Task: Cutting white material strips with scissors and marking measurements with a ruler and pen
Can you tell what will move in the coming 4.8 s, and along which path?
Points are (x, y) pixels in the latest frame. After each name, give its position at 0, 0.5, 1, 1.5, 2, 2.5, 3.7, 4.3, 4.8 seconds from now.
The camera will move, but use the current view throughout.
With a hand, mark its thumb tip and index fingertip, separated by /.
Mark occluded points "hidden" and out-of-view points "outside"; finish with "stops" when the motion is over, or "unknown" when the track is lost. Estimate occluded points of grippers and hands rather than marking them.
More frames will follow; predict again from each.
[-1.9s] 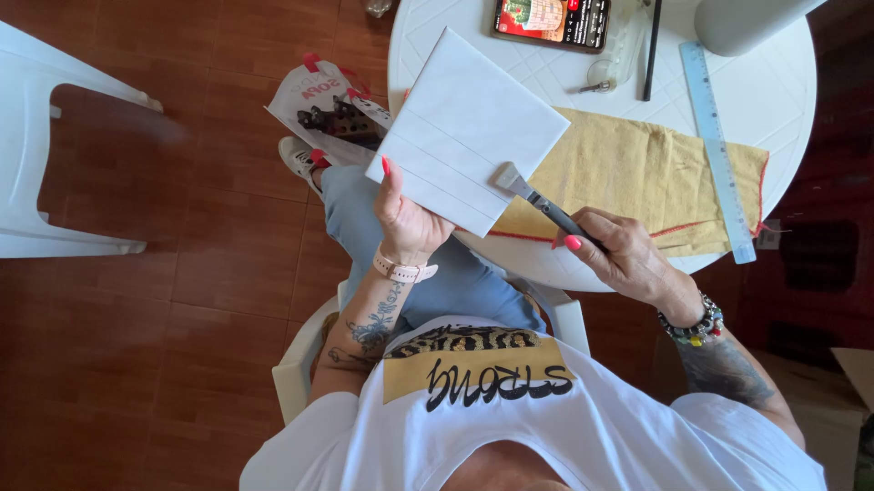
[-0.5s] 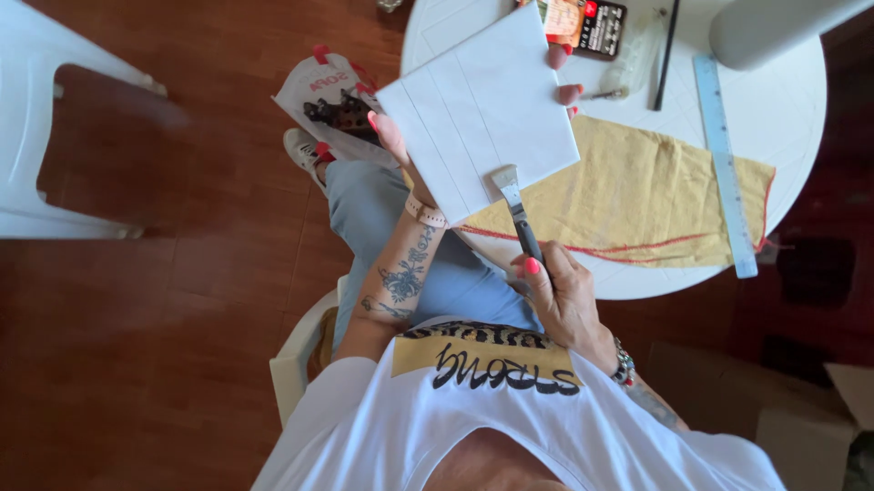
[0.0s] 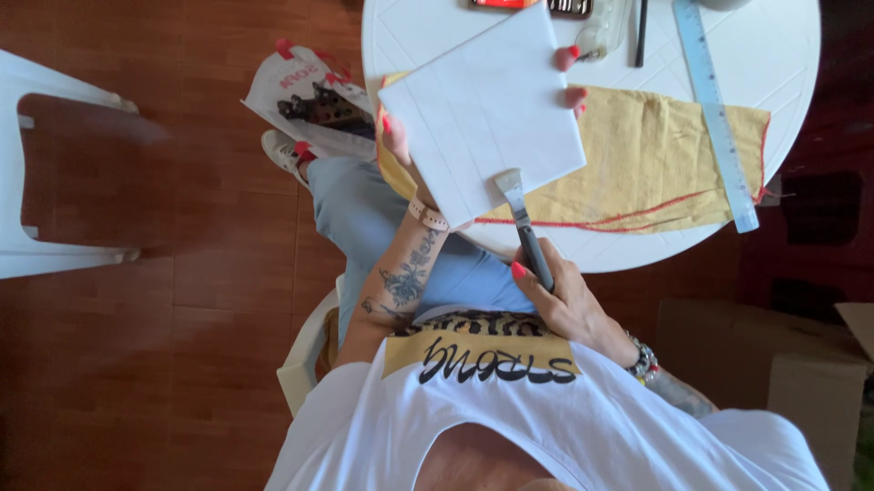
black-handled tile pliers: (526, 232) (526, 234) (525, 234) (526, 238) (597, 260) (559, 257) (495, 261) (496, 262) (505, 270)
wide white tile piece: hidden hidden hidden (526, 106) (626, 149) (616, 164) stops
white tile piece: (482, 116) (485, 121) (487, 122) (451, 142) (577, 142) (507, 149) (434, 164) (447, 170) (462, 175)
left hand: (376, 164)/(417, 135) (380, 167)/(422, 144) (387, 165)/(430, 147) (427, 91)/(498, 73) (566, 70)/(619, 93) (482, 96)/(540, 86) (401, 142)/(459, 91) (367, 104)/(482, 137) (402, 110)/(505, 150)
right hand: (514, 267)/(516, 265) (511, 271)/(514, 277) (509, 272)/(515, 278) (509, 276)/(513, 278) (582, 283)/(564, 263) (554, 298)/(531, 282) (484, 296)/(488, 241) (483, 299)/(482, 289) (491, 302)/(497, 305)

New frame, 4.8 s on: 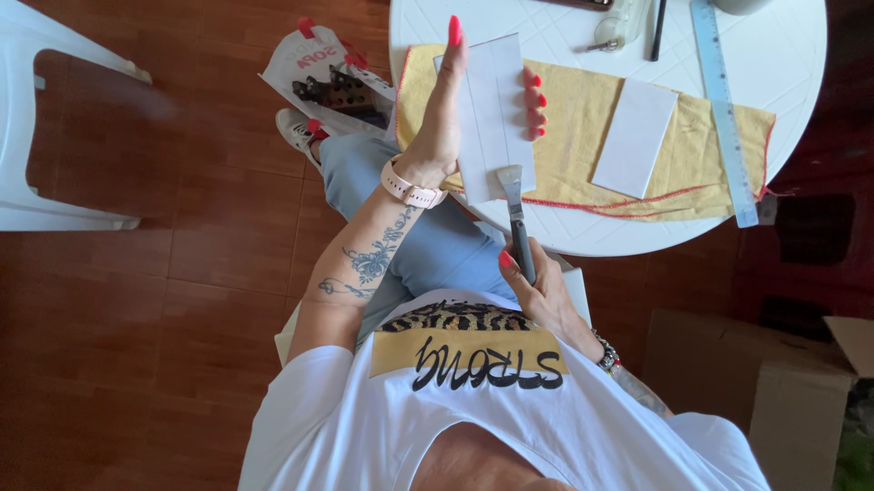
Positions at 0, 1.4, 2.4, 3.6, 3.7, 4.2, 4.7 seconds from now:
narrow white tile strip: hidden (545, 111) (540, 129) stops
white tile piece: (489, 119) (517, 112) (486, 114) (484, 115) (488, 117) (486, 118) (476, 119)
left hand: (444, 33)/(537, 88) (498, 37)/(553, 47) (425, 31)/(535, 44) (415, 33)/(514, 80) (453, 57)/(441, 22) (423, 32)/(517, 84) (427, 34)/(518, 84)
right hand: (503, 256)/(507, 264) (519, 249)/(502, 236) (494, 256)/(487, 252) (489, 255)/(499, 263) stops

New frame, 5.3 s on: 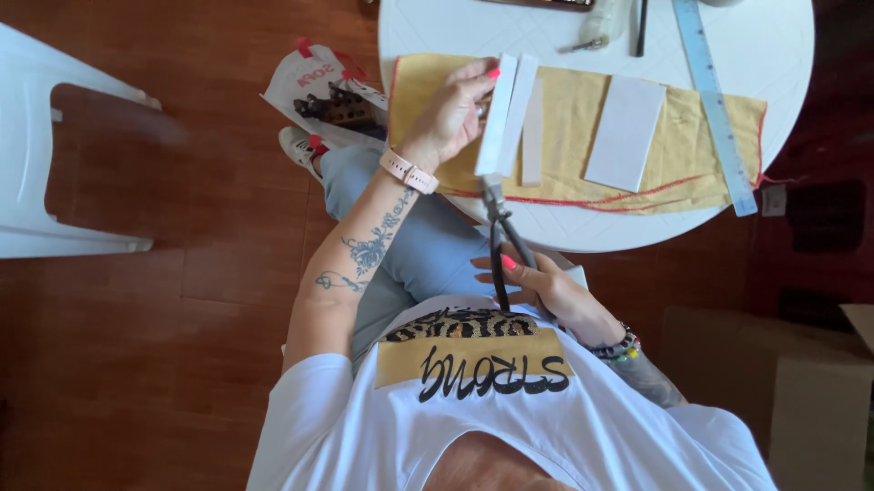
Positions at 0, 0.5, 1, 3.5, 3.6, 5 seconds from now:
black-handled tile pliers: (503, 235) (662, 215) (714, 138) (675, 146) stops
narrow white tile strip: (533, 131) (533, 131) (533, 131) (533, 131) (533, 131) (542, 63)
narrow white tile strip: (519, 115) (525, 85) (506, 118) (506, 118) (506, 118) (519, 75)
white tile piece: (496, 116) (466, 108) (466, 108) (466, 108) (466, 108) (463, 99)
left hand: (500, 76)/(515, 75) (568, 130)/(565, 98) (541, 261)/(566, 237) (393, 198)/(413, 180) (410, 192)/(430, 176) (460, 138)/(438, 90)
right hand: (503, 259)/(481, 260) (640, 240)/(627, 246) (665, 177)/(714, 160) unknown

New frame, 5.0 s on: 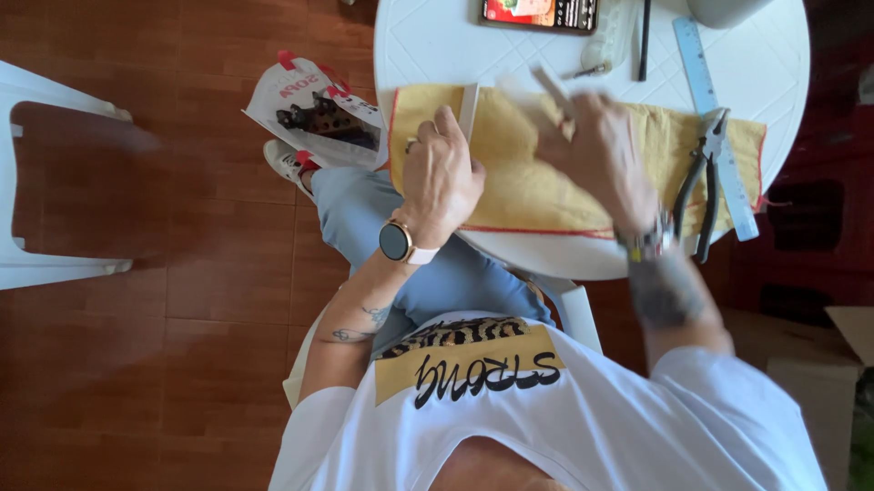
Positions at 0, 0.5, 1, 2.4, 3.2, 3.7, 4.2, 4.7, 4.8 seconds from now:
black-handled tile pliers: (705, 180) (705, 180) (705, 180) (705, 180) (705, 180) (736, 187) (713, 146) (677, 107) (677, 107)
thin black pen: (645, 37) (645, 37) (645, 37) (645, 37) (651, 36) (687, 105) (730, 186) (733, 120) (745, 136)
narrow white tile strip: (553, 90) (525, 77) stops
narrow white tile strip: (526, 98) (513, 66) (513, 66) (506, 74) (563, 198) (551, 191) stops
white tile piece: (466, 123) (473, 145) (572, 177) (537, 128) (546, 130) stops
left hand: (464, 164)/(440, 116) (455, 169)/(455, 157) (550, 197)/(572, 182) (498, 49)/(504, 41) (531, 195)/(526, 203) (533, 205)/(535, 172) (525, 202)/(542, 177) stops
right hand: (540, 141)/(567, 125) (532, 106)/(548, 50) (557, 200)/(556, 150) (529, 139)/(523, 113) (641, 42)/(665, 50) (767, 115)/(751, 115) (683, 169)/(735, 177) (708, 110)/(733, 107) (722, 132)/(749, 127)

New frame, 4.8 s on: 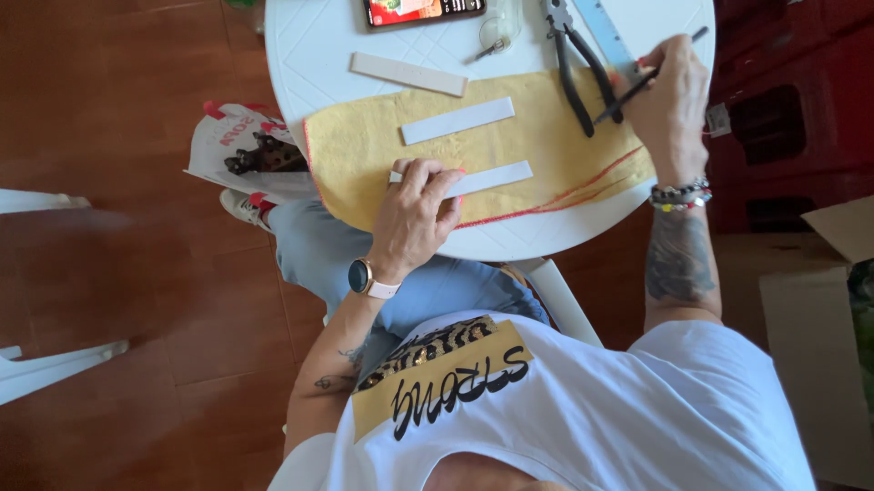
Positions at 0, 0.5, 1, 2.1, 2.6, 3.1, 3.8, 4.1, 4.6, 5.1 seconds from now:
light blue ruler: (625, 65) (640, 68) (586, 109) (519, 185) (519, 185) (519, 185) (519, 185) (519, 185) (519, 185) (515, 177)
thin black pen: (649, 76) (666, 72) (660, 132) (500, 180) (490, 235) (484, 203) (502, 198) (507, 206) (646, 165) (583, 176)
left hand: (454, 196)/(460, 174) (450, 203)/(454, 182) (445, 201)/(426, 148) (489, 256)/(470, 236) (469, 248)/(455, 233) (439, 245)/(438, 236) (449, 227)/(449, 215) (451, 234)/(449, 224) (458, 265)/(439, 233) (484, 259)/(470, 208)
right hand: (632, 77)/(653, 66) (659, 89)/(673, 64) (639, 121)/(655, 115) (475, 164)/(495, 155) (475, 229)/(467, 221) (506, 192)/(483, 173) (483, 199)/(480, 198) (488, 210)/(487, 208) (669, 133)/(604, 113) (544, 197)/(561, 160)

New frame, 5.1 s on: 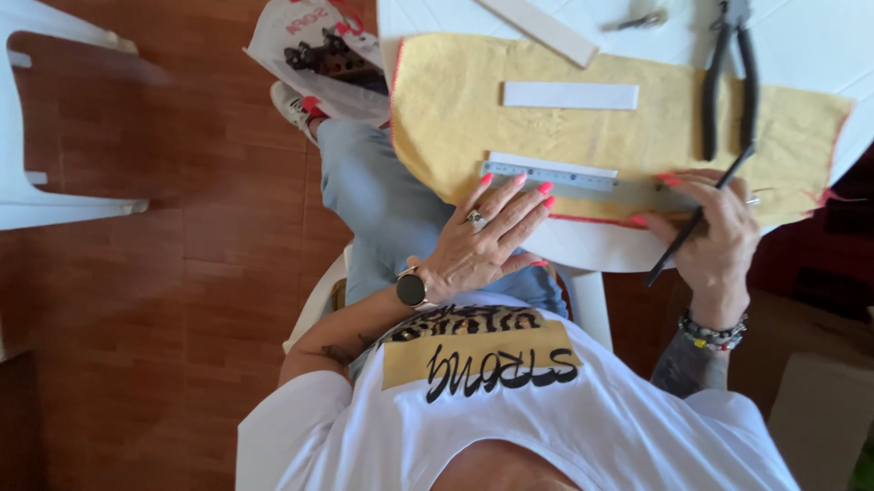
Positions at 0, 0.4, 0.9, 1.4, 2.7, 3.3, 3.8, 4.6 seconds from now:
thin black pen: (699, 215) (695, 218) (696, 216) (703, 208) (698, 214) (730, 211) (622, 155) (612, 155)
left hand: (547, 263)/(552, 203) (545, 258)/(547, 201) (545, 257)/(549, 200) (559, 249)/(567, 192) (549, 260)/(553, 202) (549, 258)/(553, 201) (551, 247)/(553, 195) (548, 244)/(550, 195)
right hand: (633, 216)/(671, 183) (642, 204)/(672, 198) (641, 206)/(670, 202) (648, 199)/(680, 196) (642, 206)/(674, 204) (716, 212)/(700, 197) (558, 152)/(555, 140) (555, 152)/(550, 148)

